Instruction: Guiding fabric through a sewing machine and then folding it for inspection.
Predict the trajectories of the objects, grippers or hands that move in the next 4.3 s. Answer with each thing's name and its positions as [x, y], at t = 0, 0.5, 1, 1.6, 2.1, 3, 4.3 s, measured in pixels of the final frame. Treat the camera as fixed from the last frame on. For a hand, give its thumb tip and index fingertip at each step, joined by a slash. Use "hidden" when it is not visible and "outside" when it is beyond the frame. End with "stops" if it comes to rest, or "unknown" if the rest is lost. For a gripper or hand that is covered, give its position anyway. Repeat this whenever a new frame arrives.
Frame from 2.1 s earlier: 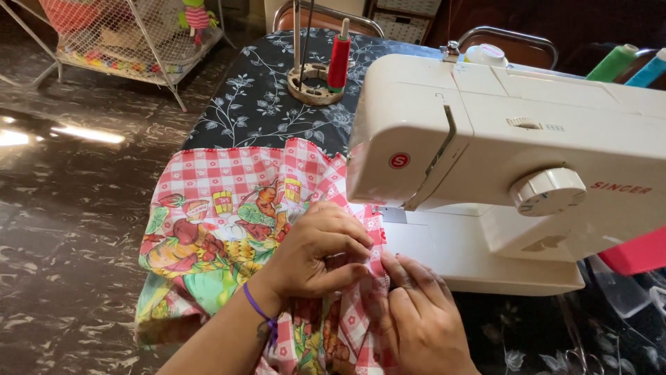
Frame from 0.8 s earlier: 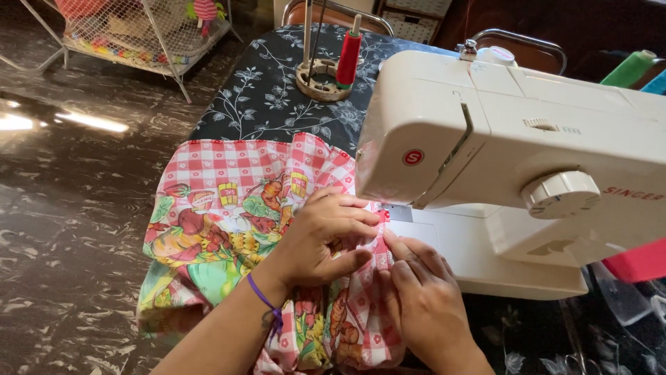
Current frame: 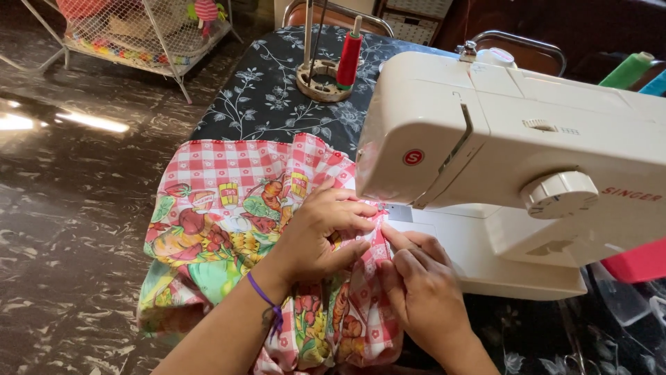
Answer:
red gingham fabric with fruit print: [262, 240] [260, 241] [259, 243] [246, 256] [263, 260] [260, 263] [257, 263]
left hand: [370, 244]/[374, 230] [365, 241]/[375, 223] [357, 237]/[373, 219] [359, 239]/[366, 217] [393, 283]/[387, 279] [381, 273]/[379, 265] [370, 258]/[382, 256]
right hand: [384, 265]/[391, 258] [384, 262]/[397, 271] [385, 260]/[399, 273] [380, 312]/[390, 317] [412, 350]/[407, 361] outside outside

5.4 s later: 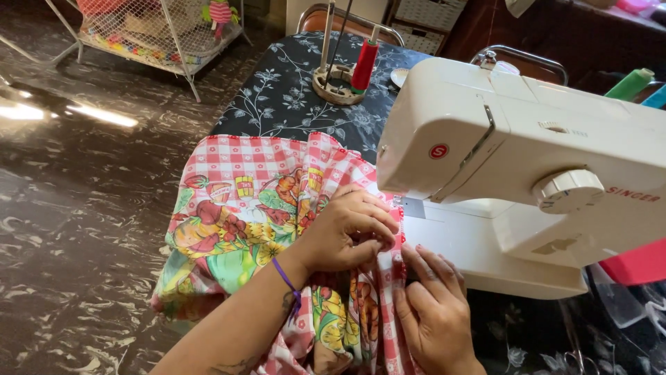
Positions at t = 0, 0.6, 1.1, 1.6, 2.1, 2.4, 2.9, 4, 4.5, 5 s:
left hand: [383, 241]/[390, 248] [380, 239]/[388, 247] [377, 237]/[387, 243] [374, 229]/[390, 241] [382, 234]/[384, 233] [385, 236]/[386, 225] [381, 234]/[383, 224] [375, 223]/[388, 222] [377, 219]/[388, 217] [376, 217]/[388, 215]
right hand: [397, 288]/[405, 301] [399, 286]/[409, 294] [398, 283]/[410, 291] [403, 275]/[407, 275] [407, 275]/[404, 273] [409, 274]/[414, 285] [412, 273]/[421, 288] [417, 271]/[428, 290] [415, 272]/[426, 288] [418, 271]/[422, 279]

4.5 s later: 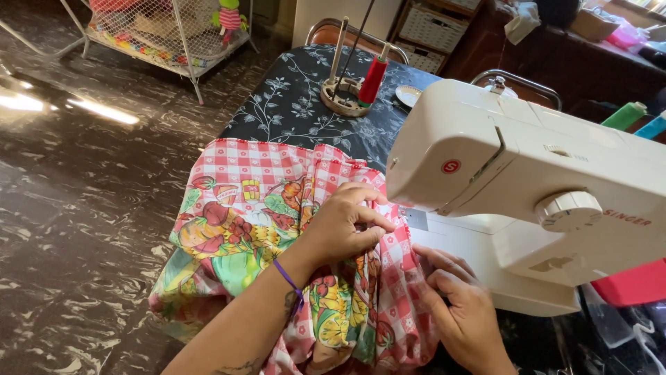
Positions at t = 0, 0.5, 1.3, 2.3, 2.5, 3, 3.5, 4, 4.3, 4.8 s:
red gingham fabric with fruit print: [279, 242] [278, 240] [290, 226] [291, 221] [292, 222] [292, 220] [292, 221] [287, 230] [321, 269] [288, 273]
left hand: [382, 229]/[393, 228] [381, 226]/[392, 226] [406, 241]/[383, 210] [403, 233]/[386, 209] [403, 232]/[398, 200] [403, 224]/[398, 194] [401, 222]/[399, 193] [395, 205]/[395, 183] [364, 168]/[370, 159] [283, 157]/[292, 146]
right hand: [418, 282]/[428, 299] [421, 281]/[424, 290] [417, 280]/[419, 291] [417, 281]/[420, 298] [418, 281]/[421, 297] [420, 280]/[421, 296] [423, 282]/[421, 294] [428, 293]/[434, 289] outside/[327, 356] [295, 355]/[293, 333]

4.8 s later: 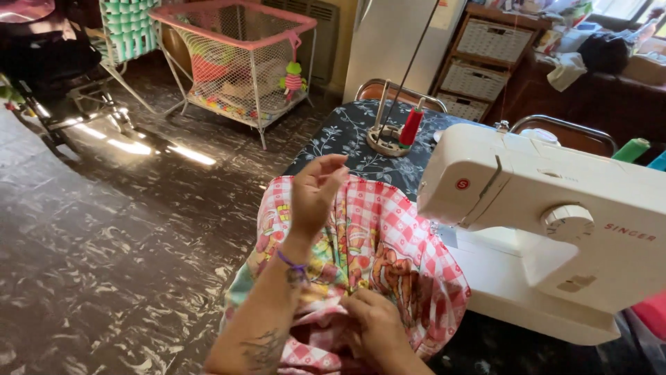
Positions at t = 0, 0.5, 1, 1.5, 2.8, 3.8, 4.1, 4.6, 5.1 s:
red gingham fabric with fruit print: [338, 266] [332, 276] [328, 269] [318, 253] [376, 261] [366, 274] [363, 264] [347, 256] [349, 257]
left hand: [340, 174]/[346, 167] [232, 357]/[224, 324] [257, 311]/[253, 313] [217, 216]/[253, 220] [353, 333]/[317, 321] [268, 182]/[282, 181] [287, 205]/[290, 209] [410, 318]/[392, 305] [391, 298]/[372, 313]
right hand: [341, 331]/[340, 312] [364, 311]/[351, 296] [359, 308]/[348, 297] [357, 299]/[359, 306] [458, 320]/[455, 308] [469, 328]/[456, 311] [469, 329]/[459, 321] [429, 348]/[419, 327] [421, 349]/[410, 336]

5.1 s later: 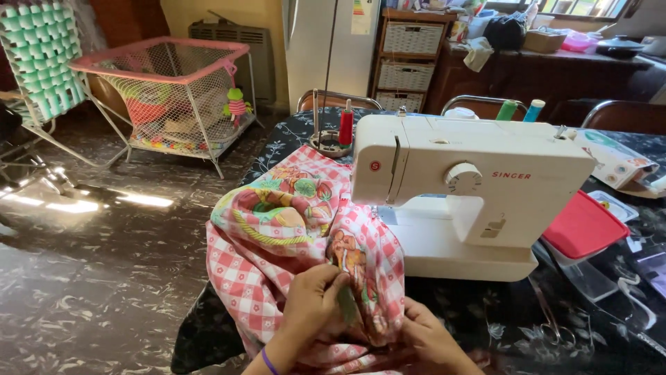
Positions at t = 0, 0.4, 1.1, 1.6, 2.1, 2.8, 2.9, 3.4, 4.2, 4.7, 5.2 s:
red gingham fabric with fruit print: [304, 250] [310, 244] [309, 254] [317, 256] [312, 255] [299, 229] [298, 228] [293, 215] [289, 206] [290, 200] [291, 200]
left hand: [347, 276]/[333, 293] [327, 241]/[319, 264] [304, 210]/[302, 223] [304, 218]/[292, 236] [313, 220]/[303, 238] [374, 227]/[367, 226] [369, 227]/[365, 229] [364, 218]/[365, 202] [379, 229]/[356, 203] stops
right hand: [383, 314]/[374, 307] [418, 290]/[401, 282] [397, 300]/[384, 295] [396, 298]/[397, 314] [386, 315]/[390, 324] [408, 269]/[404, 285] [407, 271]/[402, 287] [383, 262]/[390, 269] [380, 223]/[391, 233] [378, 219]/[386, 231] [380, 223]/[386, 230]

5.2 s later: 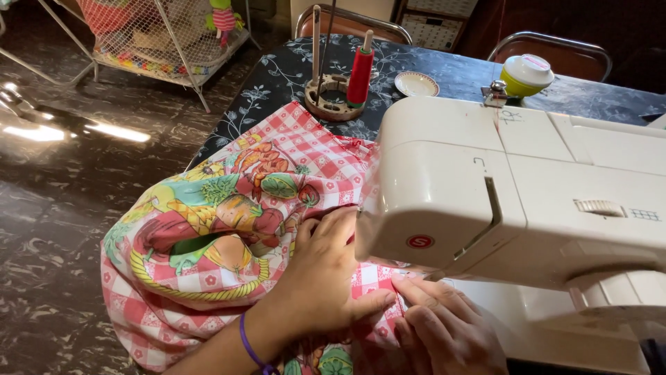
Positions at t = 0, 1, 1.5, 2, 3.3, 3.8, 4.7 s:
left hand: [394, 295]/[363, 231] [389, 294]/[359, 225] [390, 292]/[357, 225] [389, 292]/[358, 219] [382, 275]/[360, 227] [382, 271]/[353, 235] [373, 264]/[357, 224]
right hand: [401, 321]/[408, 320] [401, 320]/[409, 324] [399, 322]/[413, 329] [395, 327]/[414, 340] [395, 332]/[410, 338] [393, 332]/[408, 333] [399, 330]/[415, 333]

